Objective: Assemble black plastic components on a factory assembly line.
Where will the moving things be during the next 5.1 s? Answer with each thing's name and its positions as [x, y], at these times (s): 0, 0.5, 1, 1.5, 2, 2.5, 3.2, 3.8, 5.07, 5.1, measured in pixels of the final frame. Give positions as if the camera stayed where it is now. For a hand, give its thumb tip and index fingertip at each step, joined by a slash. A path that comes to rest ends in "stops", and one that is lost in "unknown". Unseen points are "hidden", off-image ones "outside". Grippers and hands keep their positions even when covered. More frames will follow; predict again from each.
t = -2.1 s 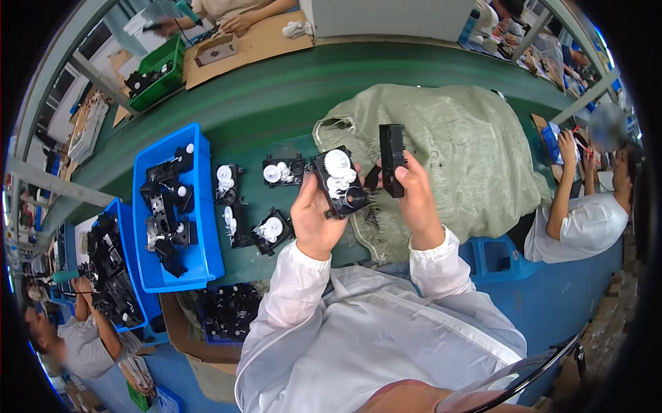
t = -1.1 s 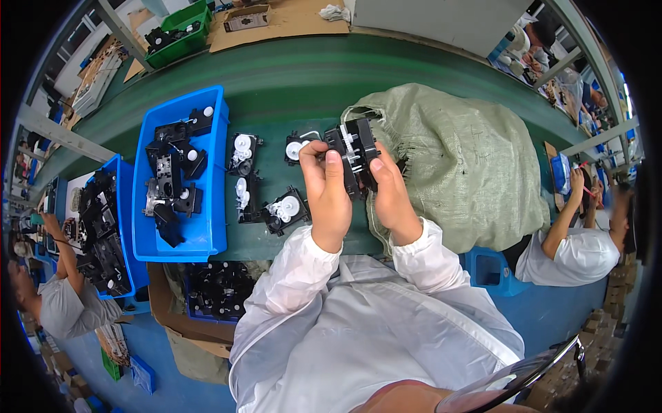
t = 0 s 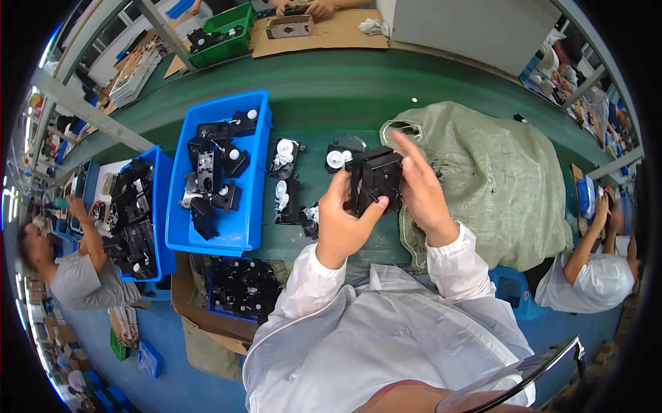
black gearbox base with white gears: [369, 188] [272, 157] [237, 166] stops
black plastic gearbox cover: [381, 165] [271, 147] [236, 162] stops
black plastic gearbox cover: hidden [428, 192] [424, 195] [471, 192] [533, 190] [536, 222] [533, 281] [530, 314] [516, 193] [513, 192]
black gearbox base with white gears: [519, 119] [519, 119] [519, 119] [519, 119] [519, 119] [519, 119] [519, 119] [492, 115] [471, 130] [468, 142]
left hand: [384, 198]/[363, 165] [277, 164]/[259, 155] [313, 174]/[301, 160] [381, 215]/[374, 186] [376, 214]/[380, 172] [478, 123]/[471, 107] [502, 153]/[493, 139] [487, 125]/[477, 114] [431, 70]/[438, 79] [423, 83]/[433, 90]
right hand: [408, 158]/[388, 137] [384, 144]/[379, 127] [437, 200]/[420, 178] [464, 205]/[471, 169] [533, 216]/[534, 183] [554, 213]/[546, 210] [545, 263]/[541, 269] [549, 307]/[544, 303] [497, 211]/[514, 172] [488, 210]/[510, 171]

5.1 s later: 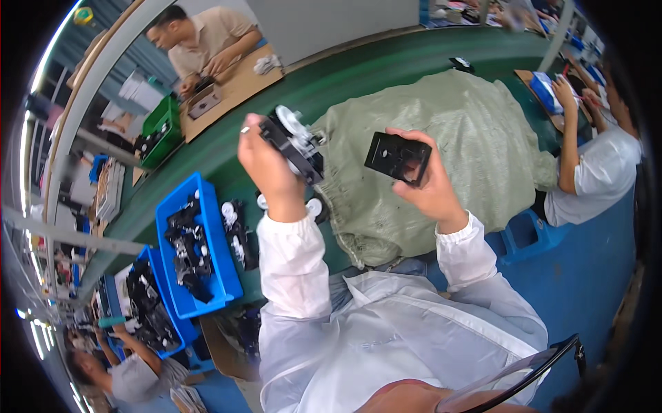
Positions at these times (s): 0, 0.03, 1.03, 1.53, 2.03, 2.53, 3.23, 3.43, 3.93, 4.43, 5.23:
black plastic gearbox cover: [397, 158] [390, 159] [306, 172] [300, 177] [297, 188] [298, 198] [193, 282] [197, 286] [213, 285] stops
black gearbox base with white gears: [293, 142] [292, 156] [288, 191] [287, 190] [289, 197] [301, 220] [195, 286] [199, 290] [214, 287] stops
left hand: [248, 114]/[267, 111] [246, 130]/[266, 125] [251, 165]/[270, 176] [251, 169]/[270, 174] [256, 179]/[274, 181] [302, 238]/[281, 215] [194, 285]/[184, 286] [202, 286]/[191, 294] [272, 204]/[259, 196] [316, 114]/[313, 108] [327, 105]/[315, 106]
right hand: [397, 184]/[403, 132] [386, 188]/[395, 134] [313, 198]/[306, 134] [301, 185]/[286, 148] [299, 203]/[279, 160] [302, 189]/[289, 181] [346, 236]/[344, 229] [380, 217]/[374, 210] [378, 216]/[366, 212] [387, 231]/[358, 217] [379, 229]/[351, 212]

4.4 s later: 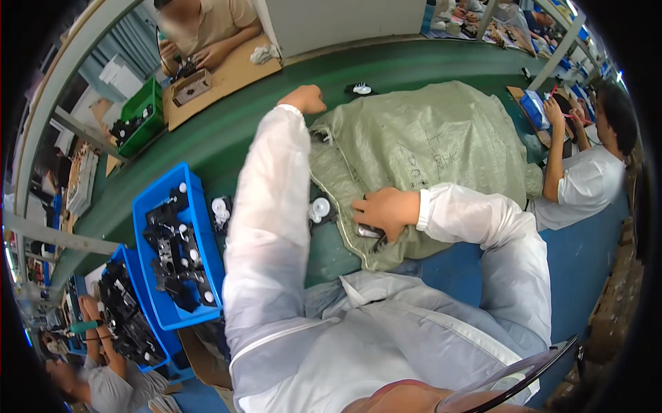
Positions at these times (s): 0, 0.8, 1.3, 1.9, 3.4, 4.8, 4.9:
black plastic gearbox cover: [370, 227] [364, 225] [365, 176] [444, 151] [376, 183] [338, 196] [335, 199]
black gearbox base with white gears: [360, 90] [360, 90] [303, 83] [345, 80] [344, 224] [302, 226] [295, 228]
left hand: [319, 109]/[316, 103] [326, 101]/[312, 102] [302, 97]/[297, 98] [260, 56]/[258, 57] [301, 166]/[312, 167] [290, 172]/[298, 174] [289, 176]/[292, 172]
right hand: [390, 231]/[362, 217] [383, 229]/[355, 212] [370, 208]/[364, 173] [482, 143]/[438, 141] [378, 182]/[359, 134] [338, 169]/[311, 158] [335, 172]/[308, 161]

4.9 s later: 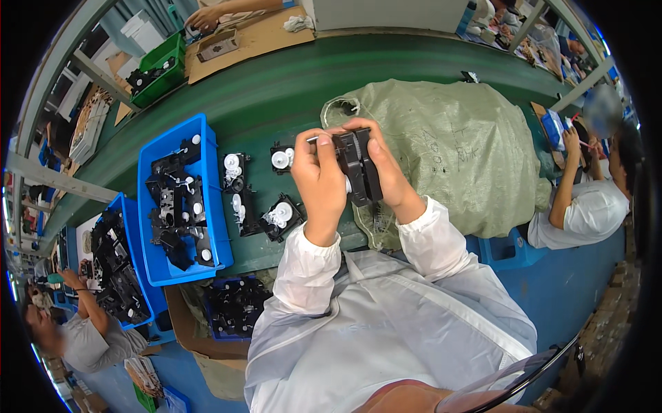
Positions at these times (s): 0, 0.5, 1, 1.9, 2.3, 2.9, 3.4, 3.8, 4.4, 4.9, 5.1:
black plastic gearbox cover: [366, 165] [361, 157] [216, 145] hidden hidden hidden hidden hidden hidden hidden hidden
black gearbox base with white gears: [350, 168] [360, 180] [218, 155] hidden hidden hidden hidden hidden hidden hidden hidden
black plastic gearbox cover: hidden hidden hidden [378, 165] [485, 169] [499, 181] [483, 151] [444, 142] [381, 137] [375, 136] [371, 138]
black gearbox base with white gears: [470, 77] [470, 77] [470, 77] [470, 77] [470, 77] [450, 42] [460, 21] [340, 110] [359, 156] [357, 152] [355, 152]
left hand: [323, 135]/[325, 133] [367, 195]/[348, 173] [232, 162]/[218, 151] [300, 84]/[296, 75] [413, 88]/[401, 82] [405, 87]/[396, 81] [376, 33]/[369, 30] [295, 81]/[306, 75] [311, 119]/[324, 128] stops
right hand: [373, 138]/[344, 124] [384, 126]/[360, 139] [343, 182]/[339, 163] [390, 181]/[397, 160] [493, 169]/[497, 163] [515, 188]/[515, 182] [502, 160]/[496, 128] [471, 152]/[455, 112] [407, 167]/[391, 112] [391, 177]/[372, 117] [386, 178]/[368, 119]

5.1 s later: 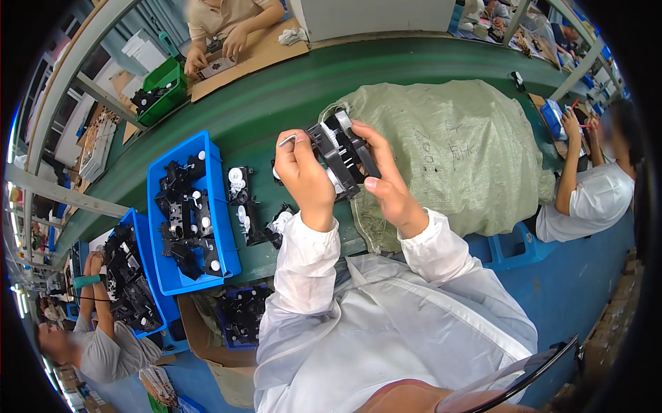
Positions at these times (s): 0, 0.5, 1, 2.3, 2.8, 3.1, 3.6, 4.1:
black plastic gearbox cover: [356, 145] [347, 150] [342, 159] [360, 194] [365, 198] [354, 192] [183, 216] [189, 252]
black gearbox base with white gears: [335, 160] [328, 165] [324, 168] [335, 194] [345, 195] [340, 193] [186, 222] [191, 256]
left hand: [298, 135]/[311, 140] [302, 143]/[313, 147] [305, 152]/[313, 147] [353, 209]/[327, 181] [357, 212]/[335, 189] [350, 209]/[330, 190] [187, 225]/[182, 228] [238, 198]/[219, 186]
right hand: [372, 182]/[353, 127] [365, 170]/[347, 131] [368, 182]/[348, 136] [372, 147]/[345, 152] [378, 152]/[349, 157] [369, 150]/[350, 164] [317, 136]/[311, 130] [358, 128]/[350, 106]

